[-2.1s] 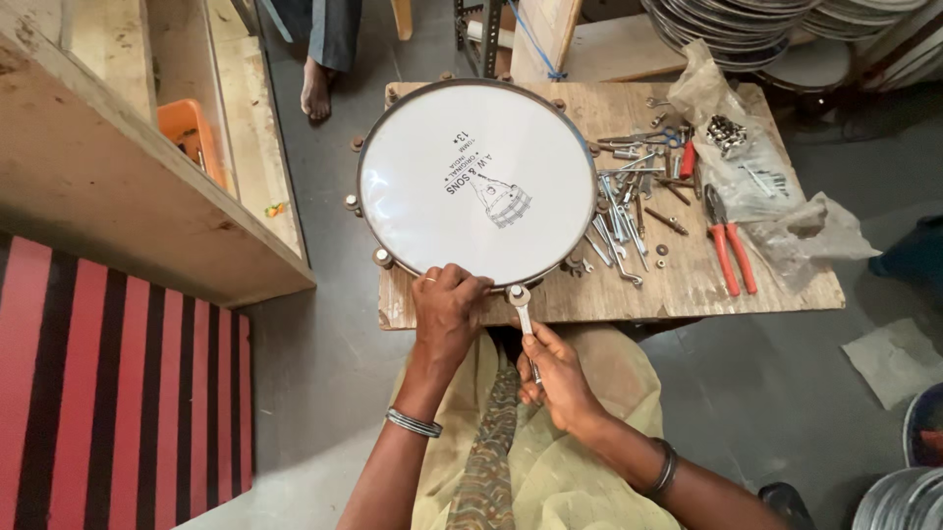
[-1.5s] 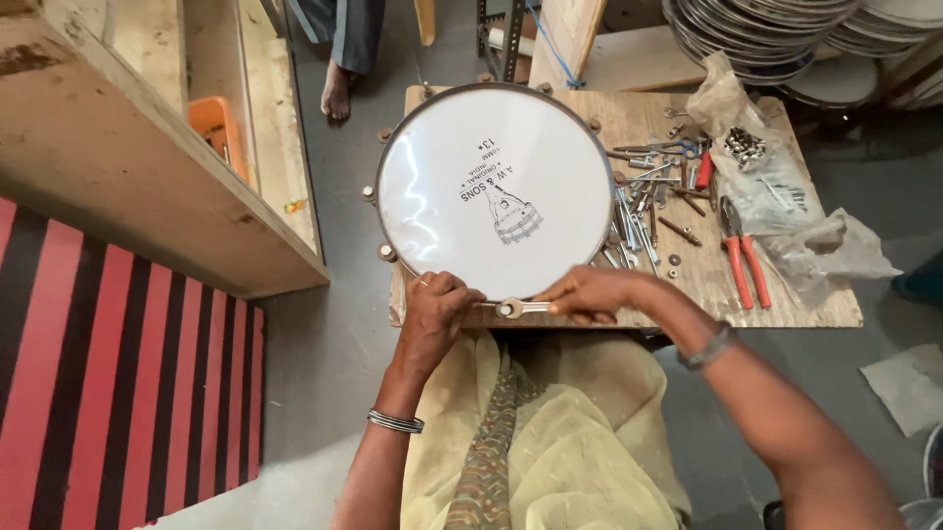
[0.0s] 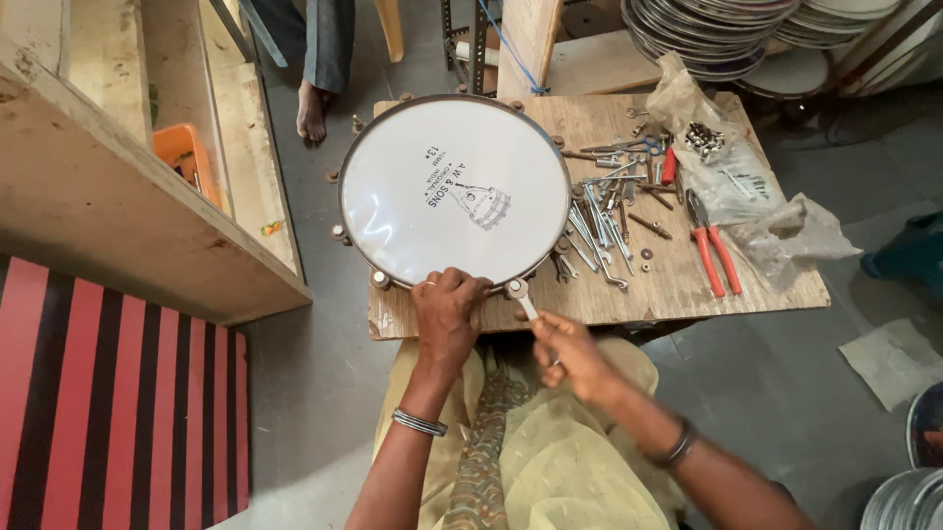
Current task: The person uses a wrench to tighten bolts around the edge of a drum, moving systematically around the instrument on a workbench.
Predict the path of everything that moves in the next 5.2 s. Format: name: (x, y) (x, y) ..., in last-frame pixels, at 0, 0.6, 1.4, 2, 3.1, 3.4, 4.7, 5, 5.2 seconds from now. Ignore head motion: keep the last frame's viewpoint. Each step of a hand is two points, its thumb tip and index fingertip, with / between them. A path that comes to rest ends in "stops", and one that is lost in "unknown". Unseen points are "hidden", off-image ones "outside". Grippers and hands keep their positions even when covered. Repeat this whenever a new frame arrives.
silver open-end wrench: (535, 321) (544, 294) (516, 328) (538, 321) (533, 327) (519, 331) hidden hidden (569, 263)
right hand: (536, 323)/(518, 321) (552, 299)/(539, 287) (513, 333)/(499, 328) (545, 315)/(526, 315) (532, 335)/(521, 333) (517, 334)/(501, 330) (543, 275)/(544, 277) (549, 237)/(558, 251) (585, 280)/(574, 273)

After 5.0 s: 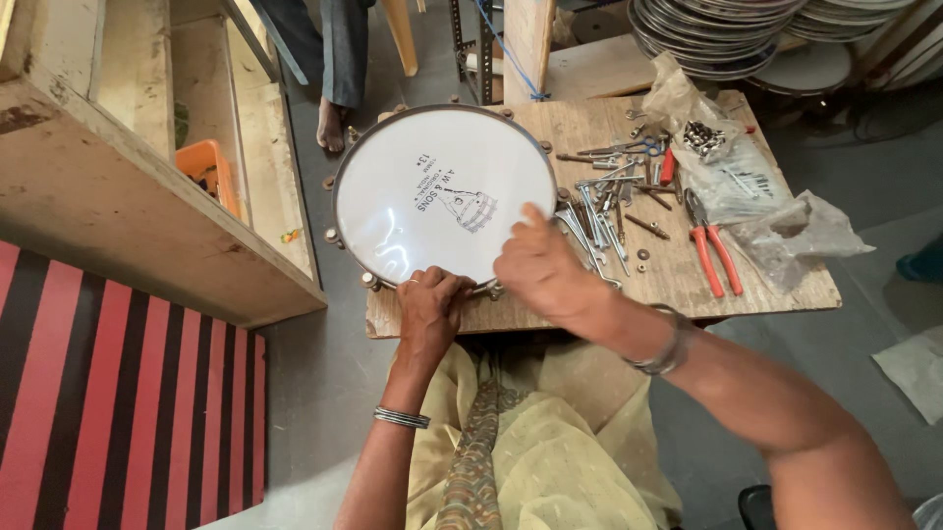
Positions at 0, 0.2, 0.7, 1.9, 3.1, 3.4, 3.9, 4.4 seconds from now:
silver open-end wrench: hidden (544, 260) (559, 338) (555, 357) (562, 346) stops
left hand: (467, 290)/(470, 285) (470, 292)/(471, 279) (495, 291)/(497, 282) (498, 291)/(493, 289) (500, 287)/(499, 281) (506, 293)/(498, 276) stops
right hand: (522, 234)/(532, 248) (559, 276)/(548, 270) (571, 347)/(567, 334) (562, 365)/(555, 354) (567, 352)/(558, 344) stops

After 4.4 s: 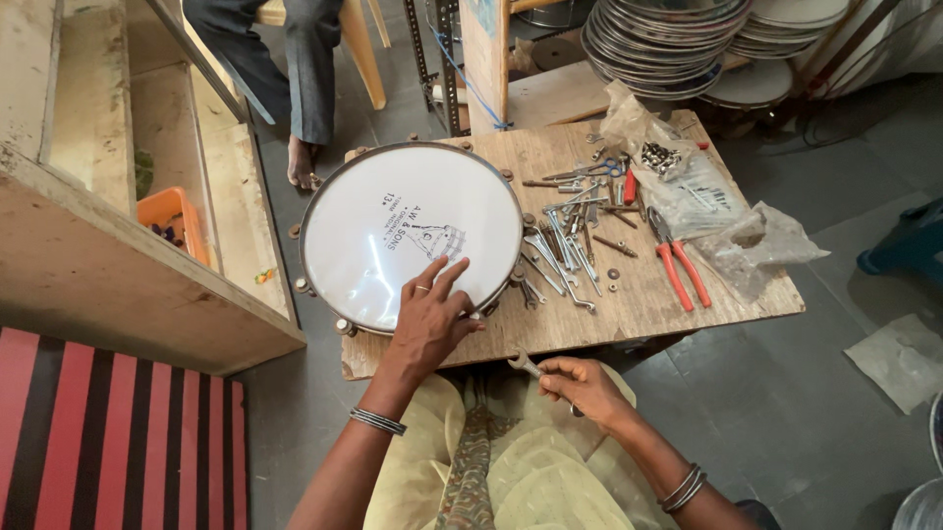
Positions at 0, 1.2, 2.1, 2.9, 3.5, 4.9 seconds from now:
left hand: (479, 328)/(464, 313) (471, 321)/(474, 318) (482, 326)/(463, 307) (478, 326)/(475, 318) (476, 327)/(474, 317) (488, 325)/(481, 302)
right hand: (545, 381)/(536, 375) (544, 380)/(535, 375) (543, 383)/(534, 377) (543, 383)/(534, 378) (544, 387)/(535, 382) (544, 364)/(529, 355)

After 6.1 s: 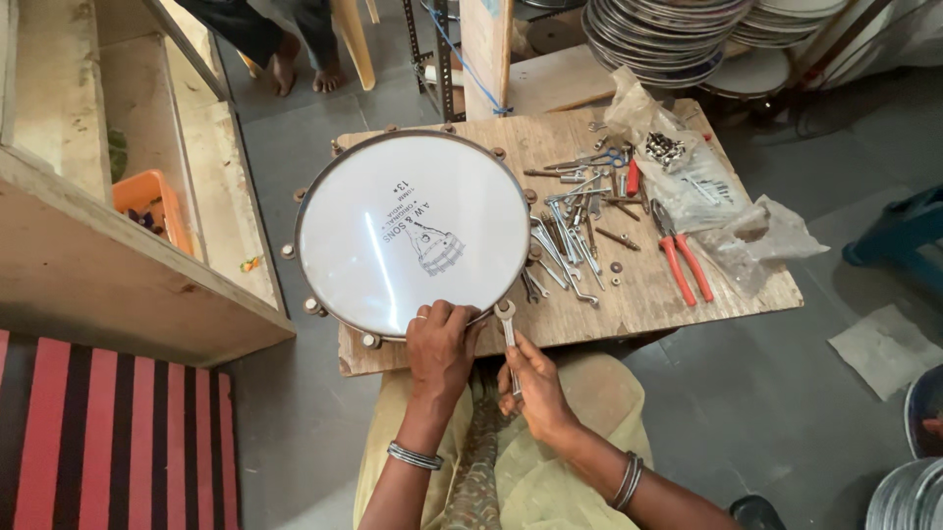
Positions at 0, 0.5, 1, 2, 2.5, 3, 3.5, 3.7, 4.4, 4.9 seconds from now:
silver open-end wrench: (511, 346) (535, 318) (541, 319) (529, 335) (530, 286) (517, 351) (516, 342) (532, 330) (542, 297) (523, 356)
right hand: (513, 350)/(504, 330) (542, 317)/(524, 307) (544, 338)/(529, 320) (535, 338)/(523, 329) (542, 301)/(528, 290) (520, 357)/(506, 354) (520, 346)/(503, 339) (536, 334)/(521, 331) (547, 312)/(530, 306) (528, 361)/(510, 366)

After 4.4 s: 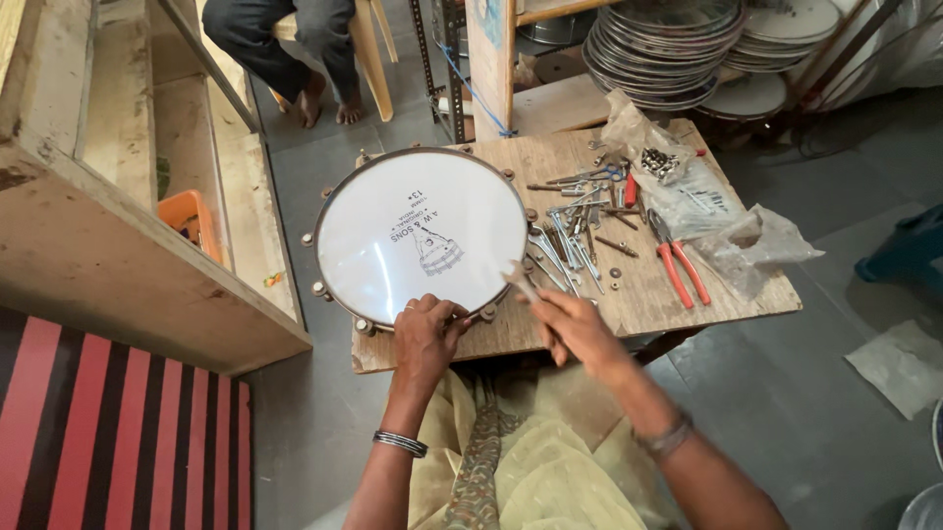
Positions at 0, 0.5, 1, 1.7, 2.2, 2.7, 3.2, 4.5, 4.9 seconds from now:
white drum with metal rim: (421, 237) (417, 241) (405, 241) (414, 240) (415, 241) (412, 241) (404, 241) stops
silver open-end wrench: (532, 296) (516, 354) (498, 351) (531, 327) (519, 276) (511, 342) (504, 345) stops
right hand: (536, 308)/(521, 305) (521, 358)/(504, 363) (499, 352)/(485, 353) (536, 333)/(524, 327) (533, 287)/(521, 277) (511, 346)/(496, 347) (506, 345)/(492, 343) (507, 351)/(494, 357) (500, 347)/(486, 349)

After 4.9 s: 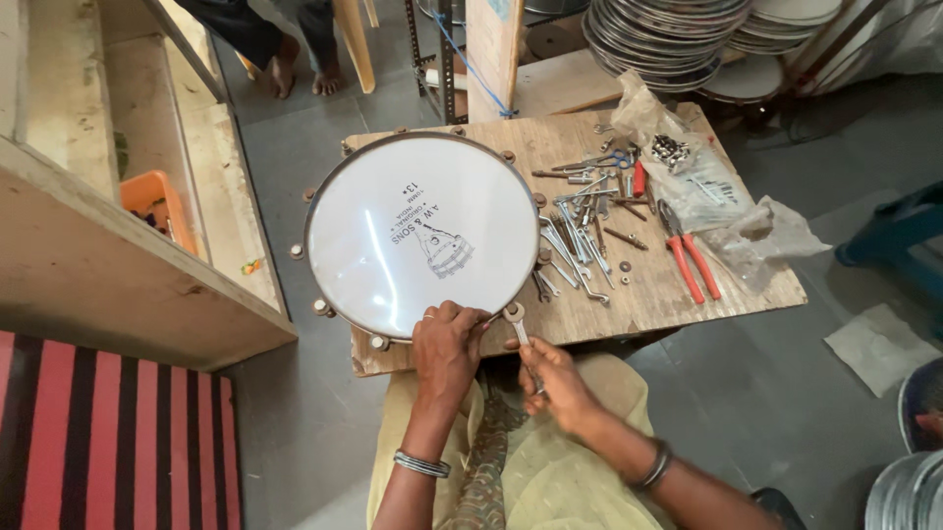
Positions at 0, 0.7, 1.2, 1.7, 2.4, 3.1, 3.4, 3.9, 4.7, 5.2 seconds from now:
silver open-end wrench: (525, 343) (555, 301) (537, 335) (537, 332) (550, 292) (530, 334) (550, 324) (541, 304) (515, 352) (538, 325)
left hand: (485, 323)/(485, 316) (496, 315)/(496, 305) (499, 313)/(500, 306) (491, 319)/(494, 311) (493, 311)/(499, 302) (499, 314)/(502, 304) (489, 330)/(493, 321) (471, 345)/(473, 335) (478, 327)/(479, 320) (471, 332)/(472, 325)
right hand: (525, 347)/(509, 348) (558, 309)/(550, 298) (539, 342)/(523, 338) (537, 337)/(523, 325) (560, 299)/(561, 294) (530, 339)/(516, 327) (558, 333)/(542, 315) (560, 318)/(545, 300) (516, 361)/(502, 352) (544, 333)/(531, 319)

